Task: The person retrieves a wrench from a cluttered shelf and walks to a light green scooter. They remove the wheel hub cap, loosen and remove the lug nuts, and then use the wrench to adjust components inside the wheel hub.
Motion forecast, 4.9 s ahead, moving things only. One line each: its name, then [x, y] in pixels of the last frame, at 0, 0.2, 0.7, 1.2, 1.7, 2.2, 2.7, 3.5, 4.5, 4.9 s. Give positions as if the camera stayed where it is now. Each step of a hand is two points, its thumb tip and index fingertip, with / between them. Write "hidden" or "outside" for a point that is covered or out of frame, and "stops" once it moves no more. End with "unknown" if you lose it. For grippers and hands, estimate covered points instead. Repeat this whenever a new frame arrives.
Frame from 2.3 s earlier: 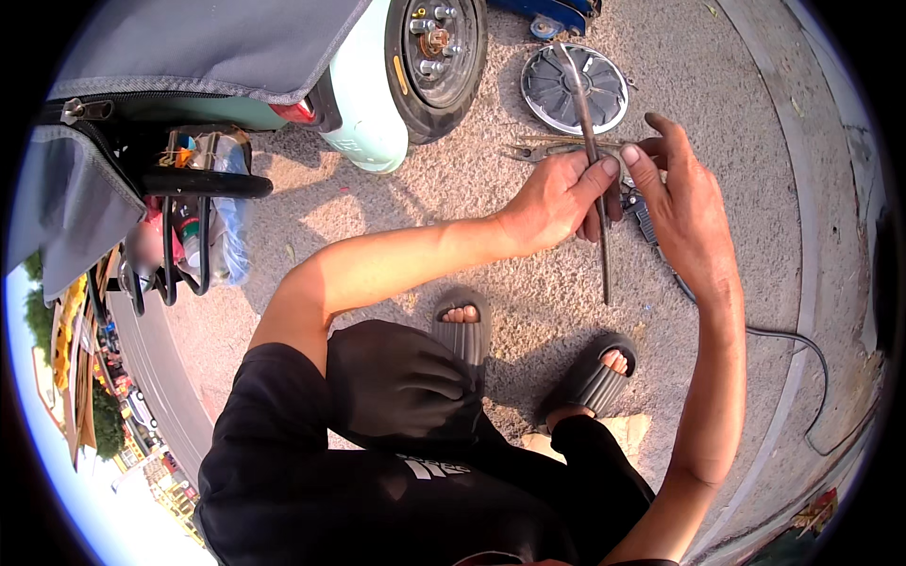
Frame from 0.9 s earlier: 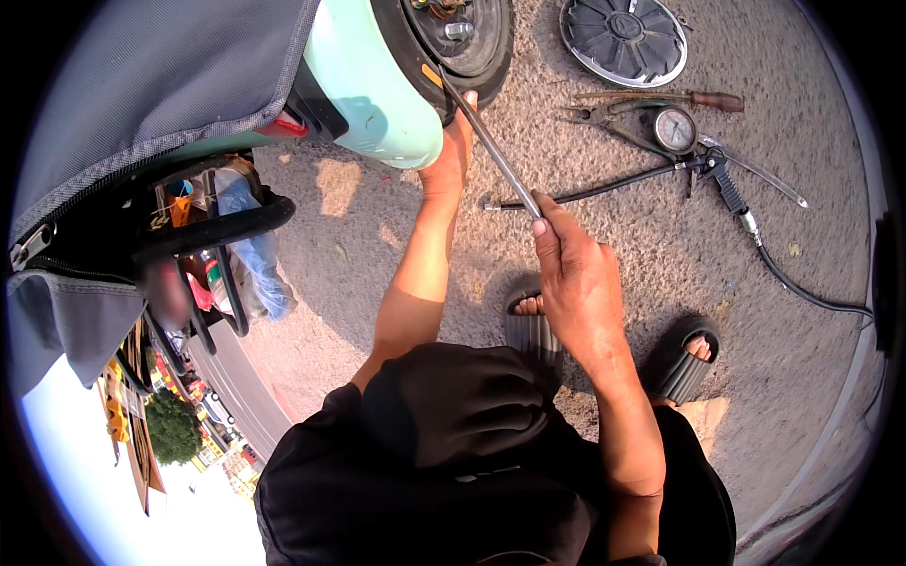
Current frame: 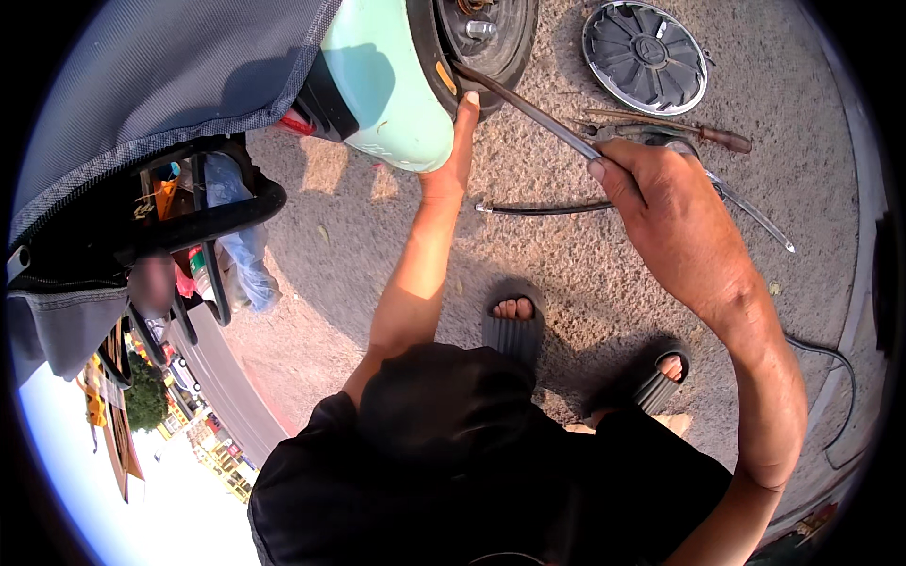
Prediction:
long round steel tire lever: [572, 140] [570, 138] [536, 196] [503, 197] [582, 122] [561, 178] [571, 100] [596, 158] [570, 134] [572, 135]
scooter wheel with black tire: [477, 31] [485, 38] [485, 38] [472, 39] [466, 36] [492, 41] [472, 39] [481, 34] stops
left hand: [477, 94]/[434, 68] [469, 90]/[426, 65] [493, 94]/[447, 68] [487, 90]/[455, 70] [478, 92]/[430, 69] [469, 86]/[439, 60] [460, 88]/[425, 72] [488, 93]/[435, 75] [462, 88]/[414, 61] [481, 104]/[434, 81]
right hand: [606, 167]/[611, 183] [593, 164]/[598, 170] [555, 231]/[558, 207] [508, 238]/[513, 217] [611, 147]/[615, 156] [585, 234]/[584, 181] [641, 146]/[593, 94] [635, 194]/[627, 155] [613, 159]/[597, 122] [609, 166]/[596, 129]

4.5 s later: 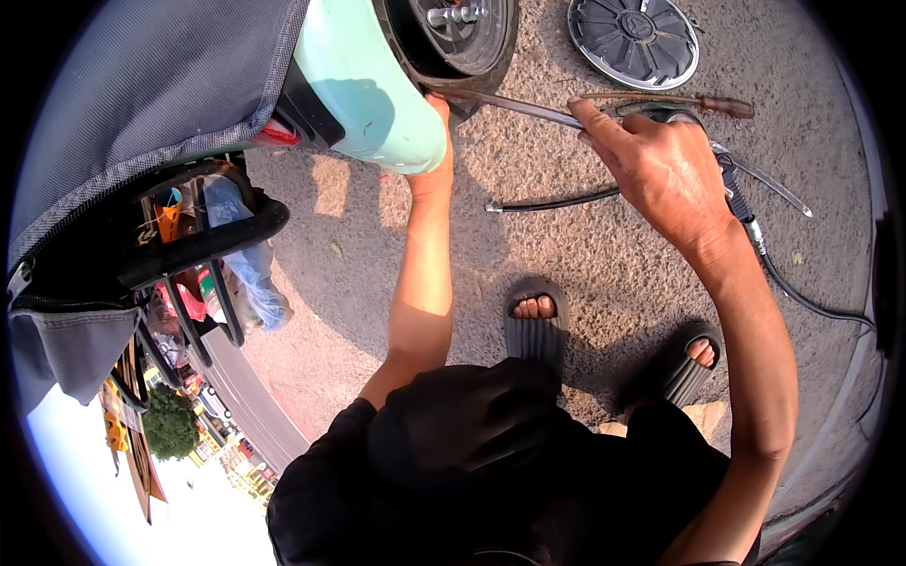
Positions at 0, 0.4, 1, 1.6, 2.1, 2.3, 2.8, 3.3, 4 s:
long round steel tire lever: [566, 120] [564, 119] [567, 129] [579, 137] [570, 131] [568, 136] [554, 146] [587, 198] [674, 183]
scooter wheel with black tire: [453, 28] [435, 25] [456, 33] [442, 32] [442, 35] [440, 36] [449, 36] [447, 27] [481, 10]
left hand: [453, 89]/[402, 68] [476, 103]/[426, 86] [455, 99]/[427, 89] [445, 91]/[410, 77] [478, 125]/[416, 104] [501, 120]/[431, 100] [460, 93]/[402, 76] [449, 94]/[422, 81] [463, 89]/[447, 83]
right hand: [614, 140]/[592, 104] [610, 147]/[592, 111] [596, 146]/[591, 121] [610, 161]/[604, 135] [598, 150]/[594, 125] [593, 153]/[589, 128] [578, 179]/[580, 163] [605, 227]/[613, 223] [701, 195]/[701, 181]

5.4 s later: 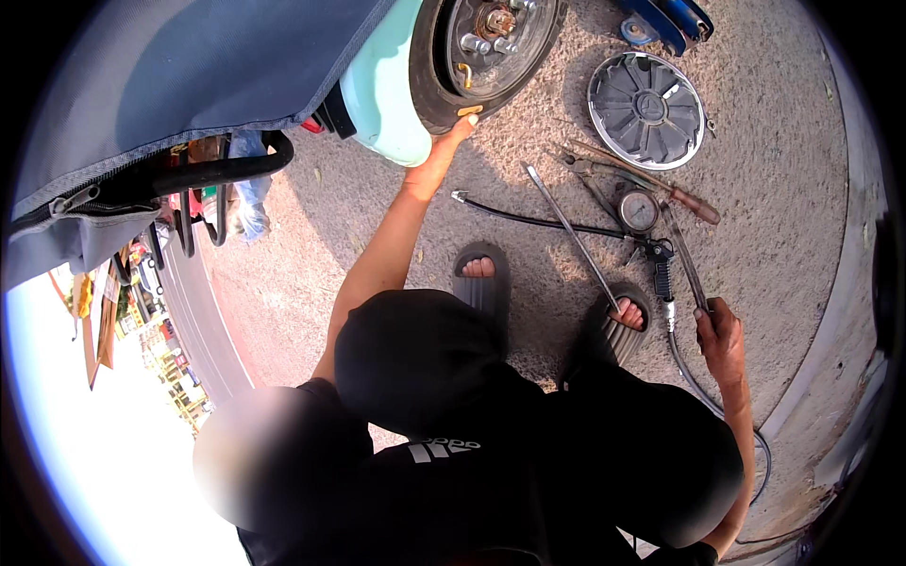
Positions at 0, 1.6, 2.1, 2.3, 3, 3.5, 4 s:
long round steel tire lever: [572, 233] [572, 233] [572, 233] [572, 233] [615, 115] outside outside
flat steel tire lever: [688, 266] [575, 55] [524, 67] [513, 66] [504, 58] [520, 73] [537, 83]
scooter wheel with black tire: [486, 35] [495, 19] stops
left hand: [473, 119]/[457, 90] [526, 223]/[526, 193] [575, 64]/[566, 74] [558, 60]/[558, 68] [540, 61]/[525, 64] [552, 81]/[537, 76] [566, 96]/[555, 93]
right hand: [700, 310]/[702, 311] [636, 104]/[674, 99] [578, 96]/[590, 67] [577, 96]/[581, 54] [620, 239]/[610, 211] outside outside

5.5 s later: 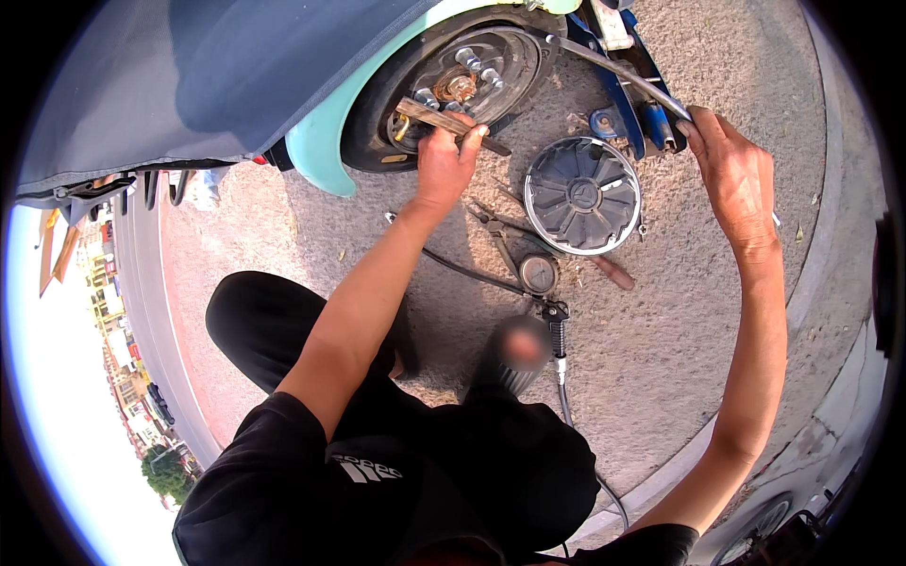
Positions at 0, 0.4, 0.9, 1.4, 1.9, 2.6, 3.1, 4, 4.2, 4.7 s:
long round steel tire lever: [662, 98] [624, 35] [582, 88] [518, 116] [629, 93] [571, 105] [511, 214] [614, 175] [609, 165] [633, 119]
flat steel tire lever: [453, 126] [453, 126] [457, 129] [454, 119] [451, 119] [448, 125] [443, 162] [422, 267] stops
left hand: [485, 129]/[470, 126] [485, 131]/[471, 127] [489, 132]/[477, 131] [483, 123]/[469, 122] [482, 118]/[472, 122] [479, 125]/[474, 129] [467, 173]/[459, 173] [413, 152]/[366, 136] [442, 154]/[410, 143] [447, 168]/[409, 145]
right hand: [682, 125]/[694, 117] [642, 47]/[656, 57] [593, 107]/[602, 138] [513, 139]/[518, 159] [646, 115]/[657, 123] [585, 116]/[576, 150] [515, 227]/[496, 247] [616, 192]/[615, 201] [615, 186]/[614, 187] [640, 139]/[641, 135]

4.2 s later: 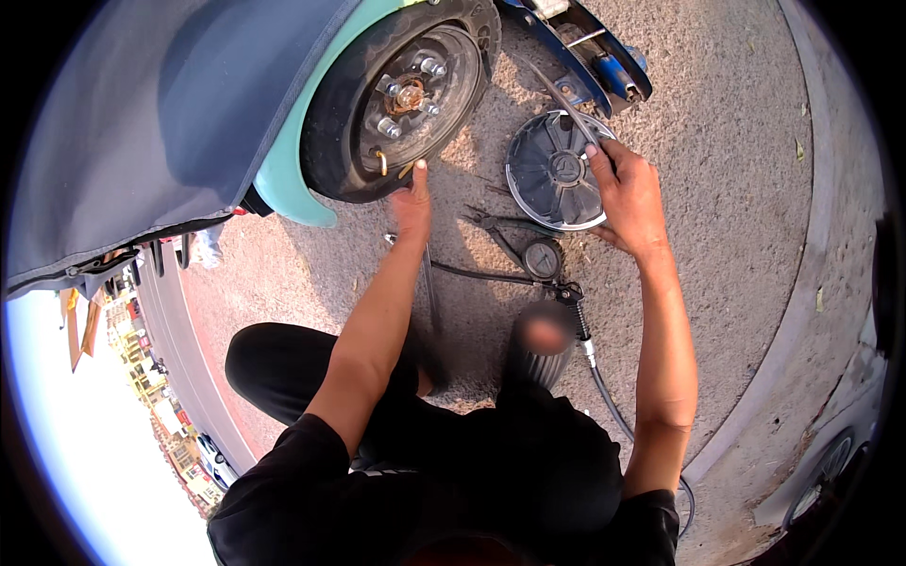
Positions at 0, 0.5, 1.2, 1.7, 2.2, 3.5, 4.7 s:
long round steel tire lever: [583, 127] [587, 73] [475, 60] outside [460, 133] [648, 130] [426, 78]
left hand: [425, 160]/[394, 157] [432, 172]/[392, 159] [406, 175]/[378, 154] [410, 172]/[388, 150] [398, 170]/[368, 149] [396, 170]/[356, 154] [410, 168]/[382, 144]
right hand: [593, 147]/[594, 148] [599, 89]/[601, 86] [530, 74]/[516, 51] [431, 75]/[401, 70] [458, 151]/[485, 143] [650, 130]/[675, 116] [462, 102]/[481, 100]

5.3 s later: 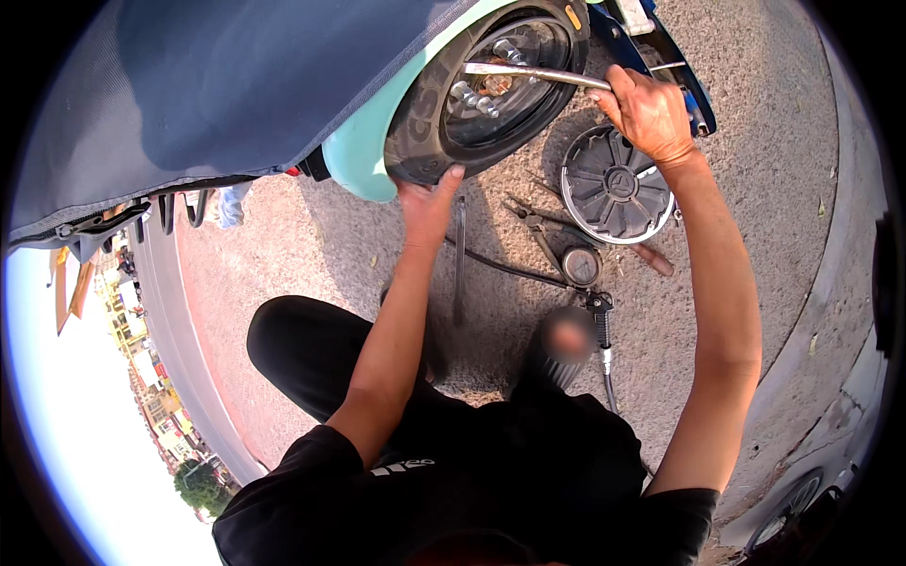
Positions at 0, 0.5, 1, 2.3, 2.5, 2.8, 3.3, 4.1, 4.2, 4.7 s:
long round steel tire lever: [583, 81] [651, 110] hidden [659, 126] [642, 126] [630, 98] [552, 148] [648, 311] [648, 312] hidden
left hand: [457, 165]/[407, 139] [455, 156]/[402, 134] [473, 157]/[432, 128] [468, 159]/[429, 135] [441, 153]/[402, 127] [446, 151]/[411, 125] [458, 151]/[426, 122] [384, 126]/[410, 102] [386, 131]/[408, 107] [474, 173]/[476, 147]
right hand: [586, 94]/[618, 90] [671, 139]/[684, 132] [577, 32]/[607, 32] [661, 142]/[675, 131] [654, 146]/[662, 132] [643, 116]/[660, 115] [537, 162]/[554, 172] [640, 330]/[649, 324] [645, 323]/[656, 313] [528, 139]/[508, 111]

